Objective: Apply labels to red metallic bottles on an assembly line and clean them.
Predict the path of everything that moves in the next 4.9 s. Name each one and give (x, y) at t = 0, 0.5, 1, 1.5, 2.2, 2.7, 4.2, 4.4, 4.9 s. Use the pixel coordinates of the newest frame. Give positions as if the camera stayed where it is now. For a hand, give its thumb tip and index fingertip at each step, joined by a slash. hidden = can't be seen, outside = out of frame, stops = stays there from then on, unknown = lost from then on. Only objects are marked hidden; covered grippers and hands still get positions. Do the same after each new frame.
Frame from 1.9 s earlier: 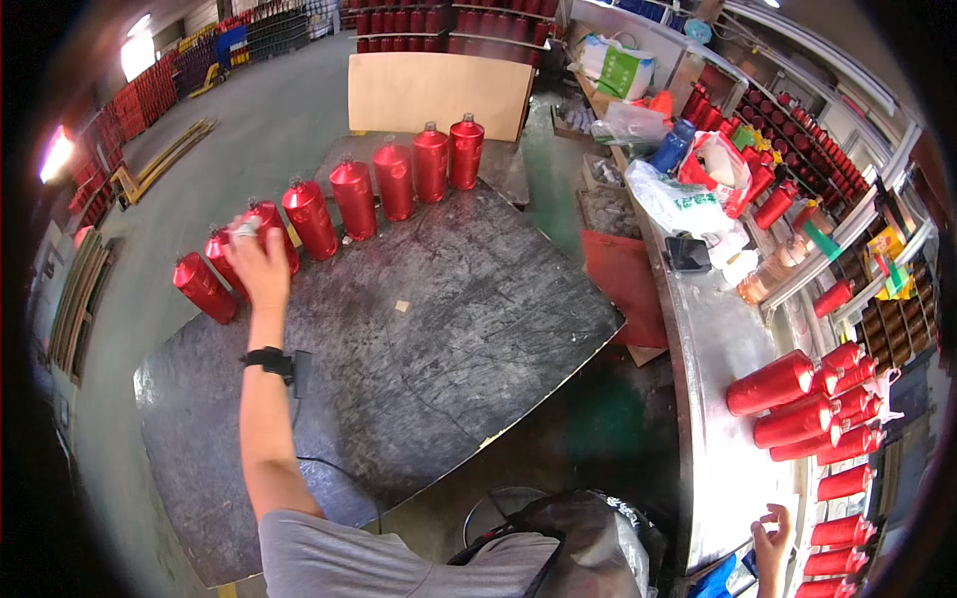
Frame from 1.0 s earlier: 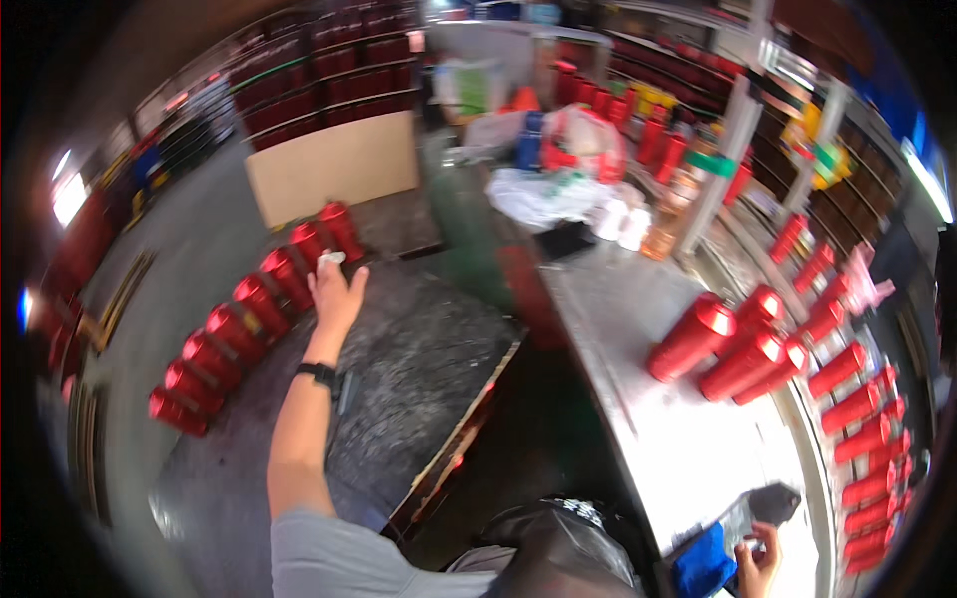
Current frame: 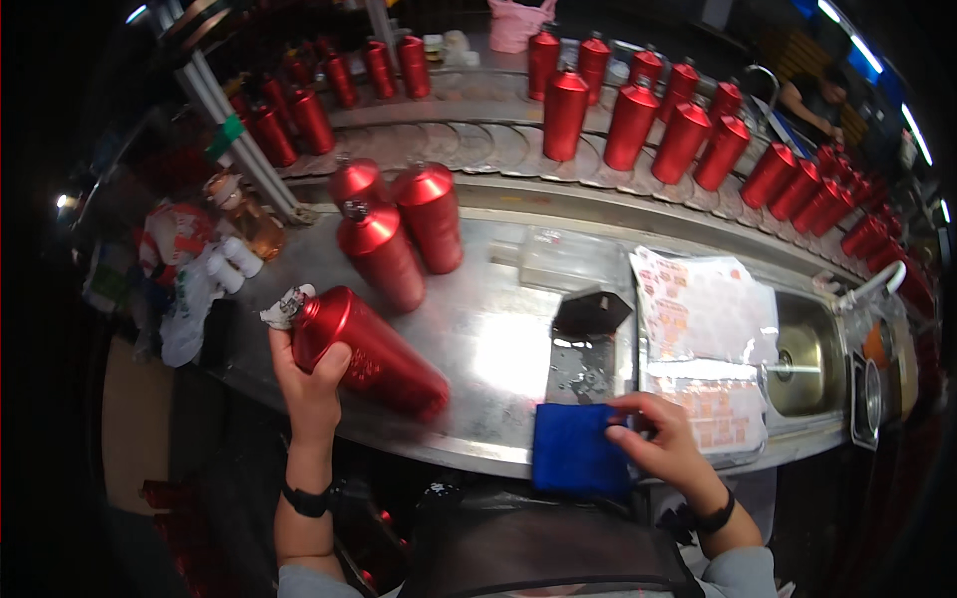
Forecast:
red metallic bottle: (371, 356) (605, 421) (589, 403) (591, 392) (588, 397) (584, 391) (565, 364) (568, 369) (570, 361)
large gold lettering decal: hidden (665, 326) (665, 326) (665, 326) (685, 285) (746, 312) (600, 344) (570, 344) (573, 341)
small dark blue squeegee: hidden hidden hidden hidden (719, 359) (764, 355) hidden hidden (620, 327)
left hand: (339, 343)/(303, 291) (571, 355)/(577, 344) (605, 364)/(588, 335) (622, 392)/(570, 320) (600, 394)/(569, 329) (598, 378)/(573, 332) (558, 344)/(547, 306) (539, 320)/(544, 309) (562, 343)/(544, 304)
right hand: (609, 436)/(612, 401) (613, 505)/(652, 405) (595, 495)/(614, 405) (628, 463)/(634, 389) (710, 318)/(698, 305) (768, 313)/(778, 314) (641, 333)/(640, 318) (596, 311)/(599, 296) (591, 283)/(600, 278)

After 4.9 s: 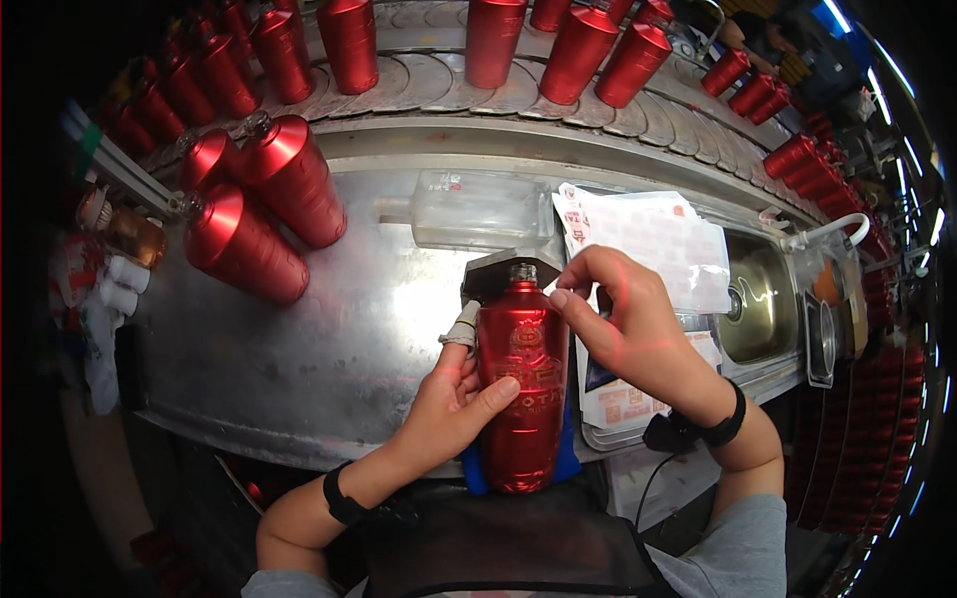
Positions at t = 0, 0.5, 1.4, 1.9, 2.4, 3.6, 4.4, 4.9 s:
red metallic bottle: (522, 383) (518, 375) (516, 366) (513, 370) (510, 365) (514, 363) stops
large gold lettering decal: (526, 369) (524, 363) (524, 359) (521, 361) (517, 357) (519, 354) (525, 352) (528, 349)
right hand: (556, 307)/(567, 294) (526, 323)/(557, 303) (546, 338)/(557, 287) (521, 336)/(543, 297) (521, 315)/(545, 291) (521, 327)/(543, 288) (530, 327)/(544, 291) (539, 319)/(543, 283)

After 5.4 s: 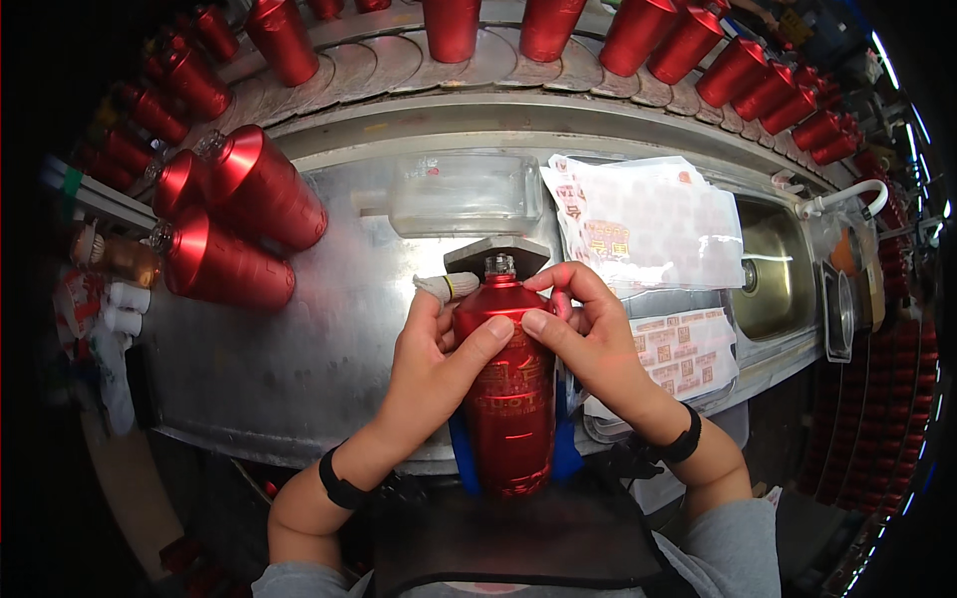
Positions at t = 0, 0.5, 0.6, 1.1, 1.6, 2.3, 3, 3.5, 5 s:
left hand: (501, 327)/(476, 281) (482, 363)/(464, 303) (479, 359)/(464, 301) (469, 349)/(456, 296) (484, 359)/(453, 294) (489, 362)/(460, 298) (498, 408)/(462, 318) (480, 391)/(462, 317) (490, 351)/(475, 298)
right hand: (524, 320)/(528, 286) (519, 371)/(542, 298) (518, 369)/(544, 298) (515, 361)/(543, 293) (530, 363)/(544, 291) (520, 368)/(544, 292) (537, 396)/(547, 314) (544, 389)/(550, 315) (554, 336)/(540, 308)

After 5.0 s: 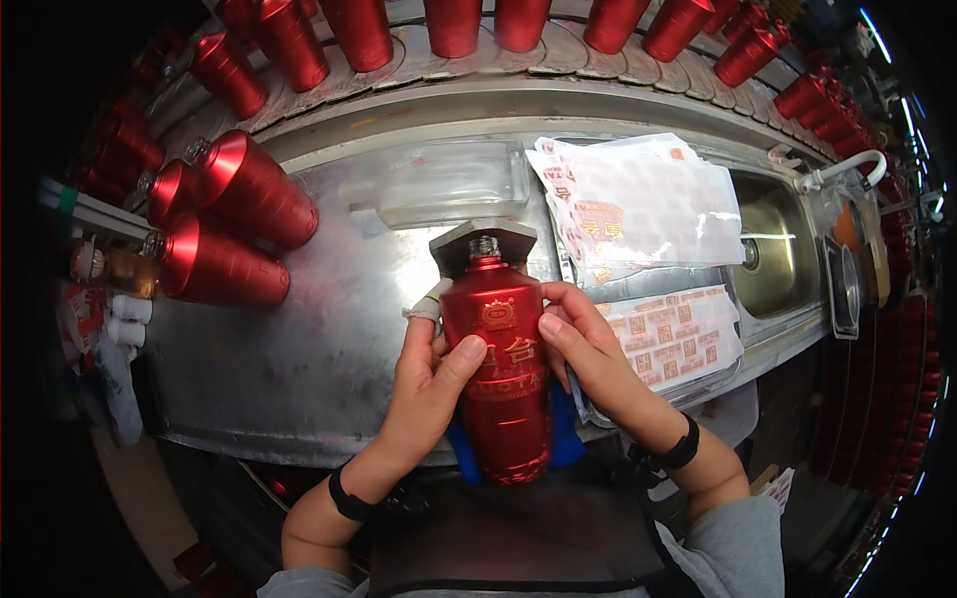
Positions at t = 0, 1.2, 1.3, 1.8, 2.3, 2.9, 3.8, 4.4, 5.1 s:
red metallic bottle: (499, 368) (502, 370) (499, 371) (506, 366) (494, 367) (502, 339) (491, 363) (501, 367) (501, 367)
small dark blue squeegee: hidden (521, 338) (530, 247) (559, 298) (523, 388) (551, 377) (584, 364) (612, 404) (575, 418)
left hand: (476, 337)/(461, 287) (501, 399)/(461, 308) (500, 400)/(457, 307) (504, 398)/(467, 303) (473, 396)/(452, 312) (429, 372)/(452, 319) (478, 386)/(452, 313) (529, 416)/(527, 373) (476, 431)/(474, 378)
right hand: (540, 320)/(527, 293) (524, 346)/(524, 310) (516, 272)/(519, 233) (556, 311)/(564, 285) (546, 418)/(520, 400) (467, 476)/(437, 465) (576, 342)/(599, 330) (590, 352)/(586, 353) (533, 360)/(553, 344)

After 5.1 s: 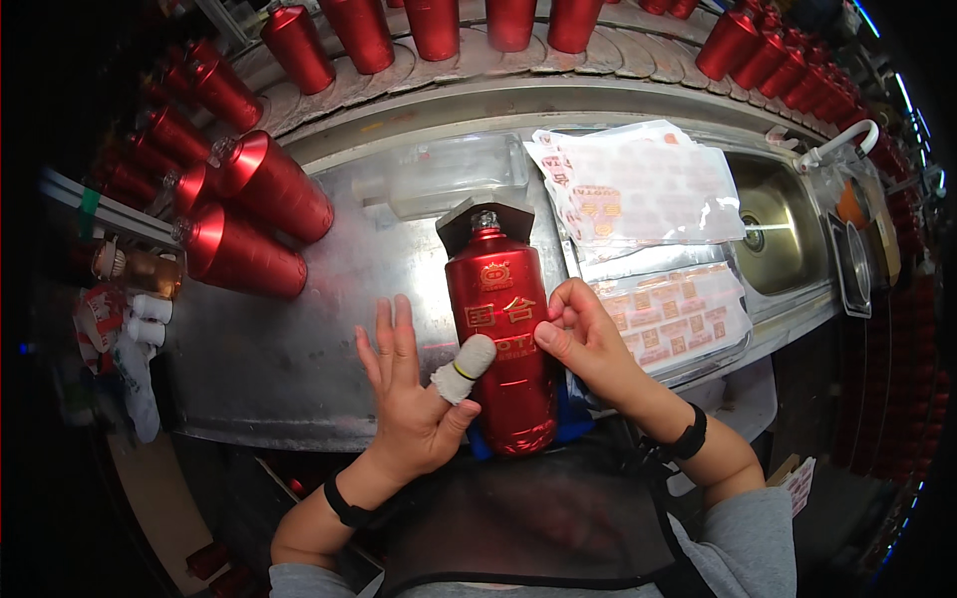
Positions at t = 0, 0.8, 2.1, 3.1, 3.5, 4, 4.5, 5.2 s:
small square gold decal: hidden hidden hidden (722, 307) (725, 309) (747, 304) (652, 240) (579, 395)
small dark blue squeegee: (577, 386) hidden (575, 366) (641, 362) (697, 353) (740, 345) (689, 276) hidden
left hand: (482, 397)/(480, 350) (469, 392)/(466, 346) (523, 356)/(520, 324) (474, 399)/(469, 332) (437, 381)/(429, 314) (435, 374)/(427, 312) (439, 387)/(425, 315) (462, 379)/(437, 300)
right hand: (535, 330)/(553, 317) (539, 331)/(557, 312) (550, 307)/(547, 302) (640, 349)/(638, 331) (739, 323)/(765, 304) (749, 310)/(756, 313) (669, 237)/(679, 235) (616, 391)/(629, 380)

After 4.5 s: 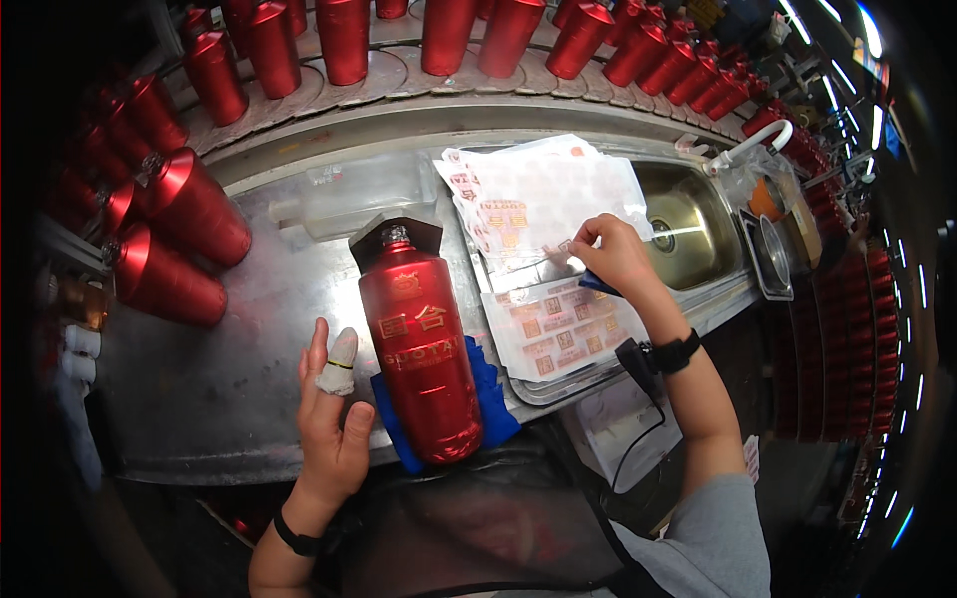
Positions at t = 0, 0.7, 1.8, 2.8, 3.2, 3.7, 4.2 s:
small square gold decal: (559, 251) (497, 392) (432, 407) stops
small dark blue squeegee: (598, 283) hidden (508, 427) (509, 424) (510, 421) (513, 419) (505, 406)
left hand: (366, 402)/(346, 335) (387, 394)/(357, 321) (437, 429)/(369, 331) (440, 399)/(378, 313) (437, 385)/(383, 317) (445, 397)/(393, 327) (455, 425)/(378, 319)
right hand: (576, 247)/(586, 245) (534, 388)/(545, 376) (458, 441)/(480, 417) (462, 428)/(478, 424) (463, 423)/(480, 420) (465, 425)/(482, 422) (453, 412)/(481, 390)

